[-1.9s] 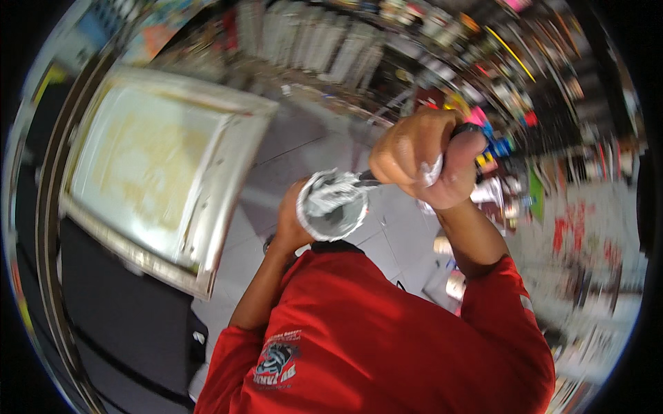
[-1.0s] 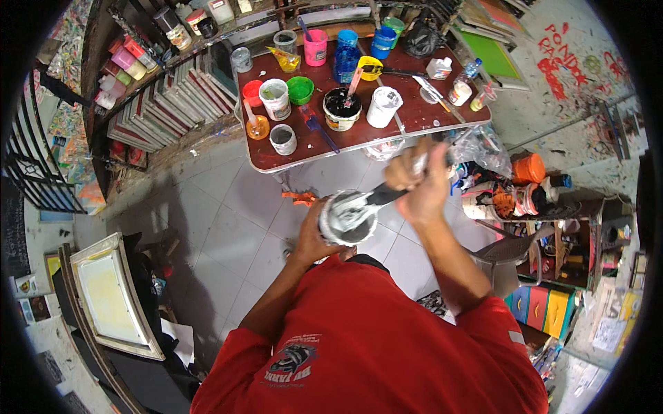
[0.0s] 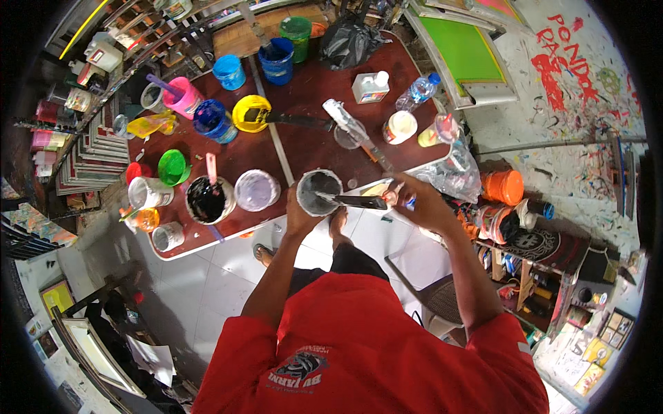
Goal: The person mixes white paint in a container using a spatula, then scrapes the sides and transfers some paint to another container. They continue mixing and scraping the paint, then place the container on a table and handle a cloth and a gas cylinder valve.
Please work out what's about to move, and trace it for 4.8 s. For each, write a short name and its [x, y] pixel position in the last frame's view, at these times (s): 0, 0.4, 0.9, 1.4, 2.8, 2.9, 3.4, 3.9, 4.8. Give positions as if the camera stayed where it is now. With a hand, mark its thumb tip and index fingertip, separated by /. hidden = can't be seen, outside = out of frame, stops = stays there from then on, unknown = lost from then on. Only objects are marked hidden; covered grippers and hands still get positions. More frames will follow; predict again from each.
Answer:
plastic cup of grey-white paint: [319, 193] [323, 176] stops
black-handled spatula: [358, 202] [356, 150] stops
small translucent square bottle: [370, 88] [370, 88] [369, 89] [363, 90] [258, 123] [242, 150] [208, 201] [216, 194] [230, 189]
white bottle cap: [382, 78] [383, 77] hidden hidden [325, 118] [304, 134] [263, 172] [273, 169] [283, 166]
left hand: [337, 205]/[321, 178] [337, 192]/[306, 166] [329, 141]/[317, 121] [358, 100]/[361, 69] [250, 168]/[243, 85] [235, 196]/[227, 118] [195, 233]/[188, 177] [204, 231]/[199, 174] [215, 224]/[210, 169]
right hand: [394, 209]/[388, 173] [386, 83]/[386, 69] [383, 86]/[380, 75] [375, 93]/[373, 81] [324, 141]/[333, 104] [303, 160]/[310, 124] [261, 202]/[263, 166] [272, 200]/[274, 166] [285, 195]/[289, 163]

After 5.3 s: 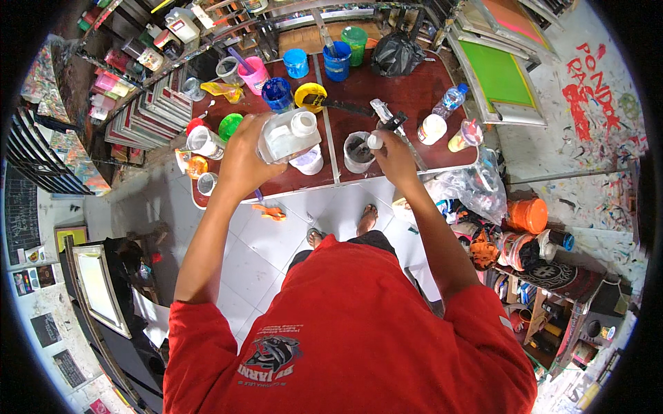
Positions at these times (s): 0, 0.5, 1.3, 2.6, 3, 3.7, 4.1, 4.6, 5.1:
small translucent square bottle: [287, 137] [290, 133] [400, 85] [432, 118] stops
white bottle cap: [374, 141] hidden hidden [432, 95] [432, 95] hidden hidden hidden hidden
small ragged black rag: hidden hidden hidden [533, 255] [533, 255] [546, 259] [536, 316] outside outside
left hand: [280, 160]/[274, 115] [285, 157]/[275, 114] [395, 98]/[393, 60] [416, 78]/[414, 64] [439, 227]/[433, 233] [496, 243]/[495, 231] [526, 307]/[516, 317] outside outside
right hand: [377, 151]/[376, 134] [374, 147]/[365, 138] [410, 78]/[419, 75] [461, 271]/[466, 270] [515, 255]/[531, 258] [546, 266]/[545, 263] [522, 318]/[525, 324] outside outside

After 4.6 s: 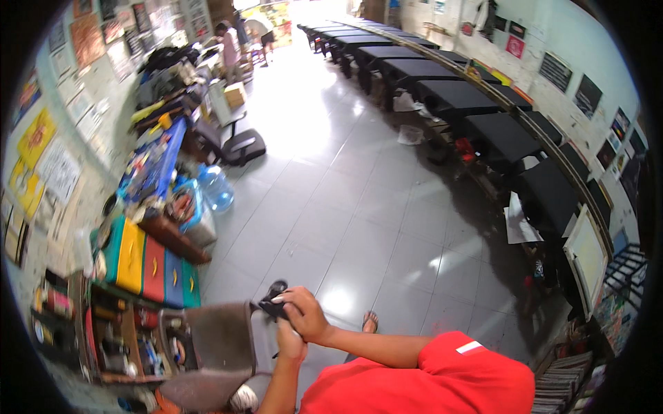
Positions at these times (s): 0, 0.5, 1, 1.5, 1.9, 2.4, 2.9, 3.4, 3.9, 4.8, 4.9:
small ragged black rag: [275, 303] [380, 175] [479, 201] [559, 301] [589, 349] [605, 345] [605, 324] [609, 298] [621, 262] [611, 193] [610, 189]
left hand: [280, 306]/[293, 294] [358, 170]/[363, 174] [465, 186]/[476, 209] [557, 301]/[550, 312] [595, 330]/[577, 361] [604, 335]/[590, 360] unknown
right hand: [284, 306]/[279, 299] [362, 175]/[359, 177] [487, 207]/[481, 203] [555, 303]/[556, 309] [590, 361]/[587, 360] [604, 346]/[605, 347] [603, 321]/[601, 324] [608, 298]/[606, 300] [620, 262]/[619, 262] [608, 189]/[607, 192] [607, 185]/[606, 188]

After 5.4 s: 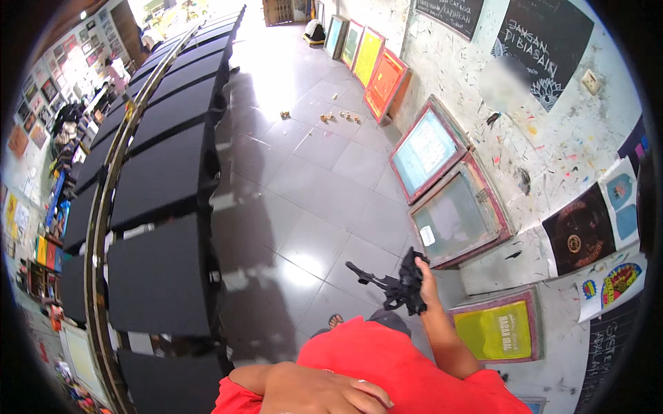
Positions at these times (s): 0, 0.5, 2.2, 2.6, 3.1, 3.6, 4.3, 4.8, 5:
small ragged black rag: [405, 283] [411, 144] [324, 24] [301, 14] [271, 25] [272, 23] [280, 24] [287, 28] [290, 30]
white cloth: [313, 27] [313, 27] [313, 27] [313, 27] [313, 27] [313, 27] [313, 25] [289, 25] [287, 28]
left hand: outside [309, 79]/[360, 90] [284, 59]/[280, 65] [300, 12]/[305, 14] [268, 25]/[271, 26] [272, 23]/[271, 25] [281, 23]/[280, 25] [287, 23]/[287, 27] [285, 24]/[285, 29]
right hand: [420, 262]/[412, 267] [416, 128]/[411, 133] [325, 22]/[323, 24] [301, 13]/[302, 12] [293, 20]/[293, 23] [311, 21]/[316, 25] [316, 22]/[318, 24] [293, 21]/[293, 23] [320, 24]/[321, 28]

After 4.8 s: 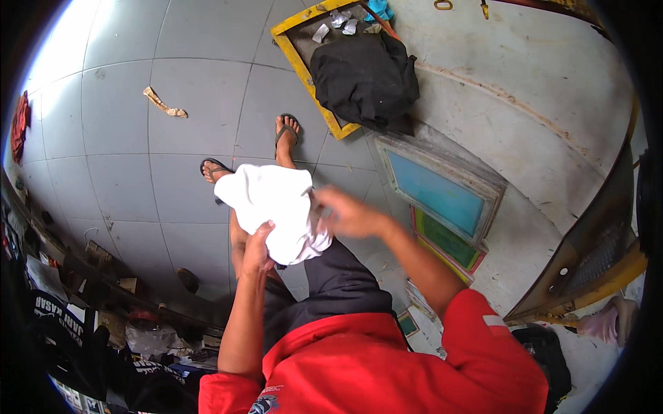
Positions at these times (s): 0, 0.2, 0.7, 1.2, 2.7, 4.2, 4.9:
small ragged black rag: [257, 195] [264, 170] [264, 184] [253, 181] [252, 187] stops
white cloth: [276, 210] [276, 228] [271, 238] [264, 238] stops
large black cloth: [366, 81] [366, 81] [367, 82] [355, 101] [360, 121] stops
left hand: [271, 221]/[266, 207] [266, 244]/[263, 228] [258, 252]/[263, 243] [259, 253]/[259, 242] [259, 254]/[262, 245] stops
right hand: [320, 226]/[313, 208] [424, 97]/[417, 108] [421, 100]/[423, 99] [342, 146]/[346, 145] [397, 92]/[408, 91] [395, 81]/[405, 92] [395, 86]/[408, 92]

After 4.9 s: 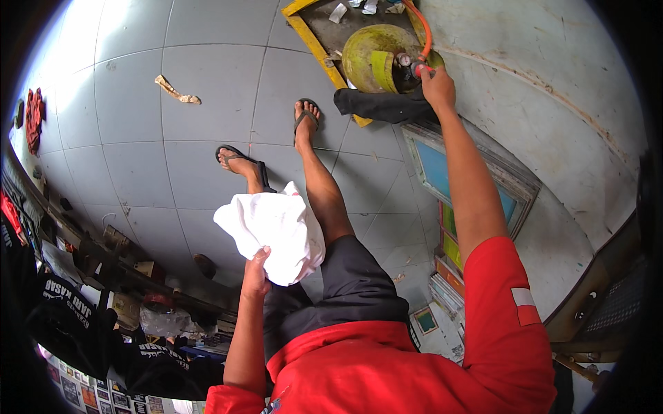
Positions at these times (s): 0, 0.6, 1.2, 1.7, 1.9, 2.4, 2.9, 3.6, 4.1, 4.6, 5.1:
small ragged black rag: [264, 177] [261, 176] [255, 177] [239, 181] [250, 176] [235, 179] [240, 218] [252, 271] [270, 279] [265, 273] [245, 264]
white cloth: [272, 233] [272, 233] [265, 232] [255, 231] [255, 230] [246, 231] [241, 215] [229, 226] [239, 236] [230, 231] [208, 225]
large black cloth: [381, 106] [381, 106] [399, 128] [394, 62] [400, 64] [402, 68] [394, 73] stops
left hand: [265, 248]/[271, 240] [265, 249]/[270, 239] [256, 248]/[265, 239] [249, 249]/[255, 238] [250, 249]/[253, 235] [243, 252]/[244, 235] [233, 235]/[233, 211] [231, 246]/[230, 224] [247, 255]/[246, 230] [235, 252]/[229, 225] [206, 243]/[207, 217]
right hand: [420, 67]/[435, 75] [420, 68]/[436, 75] [446, 154]/[448, 146] [438, 72]/[446, 82] [419, 89]/[433, 96] [436, 107]/[451, 106] [462, 329]/[477, 320] [610, 103]/[611, 102] [606, 95]/[609, 84] [600, 88]/[603, 77] [599, 89]/[599, 87]

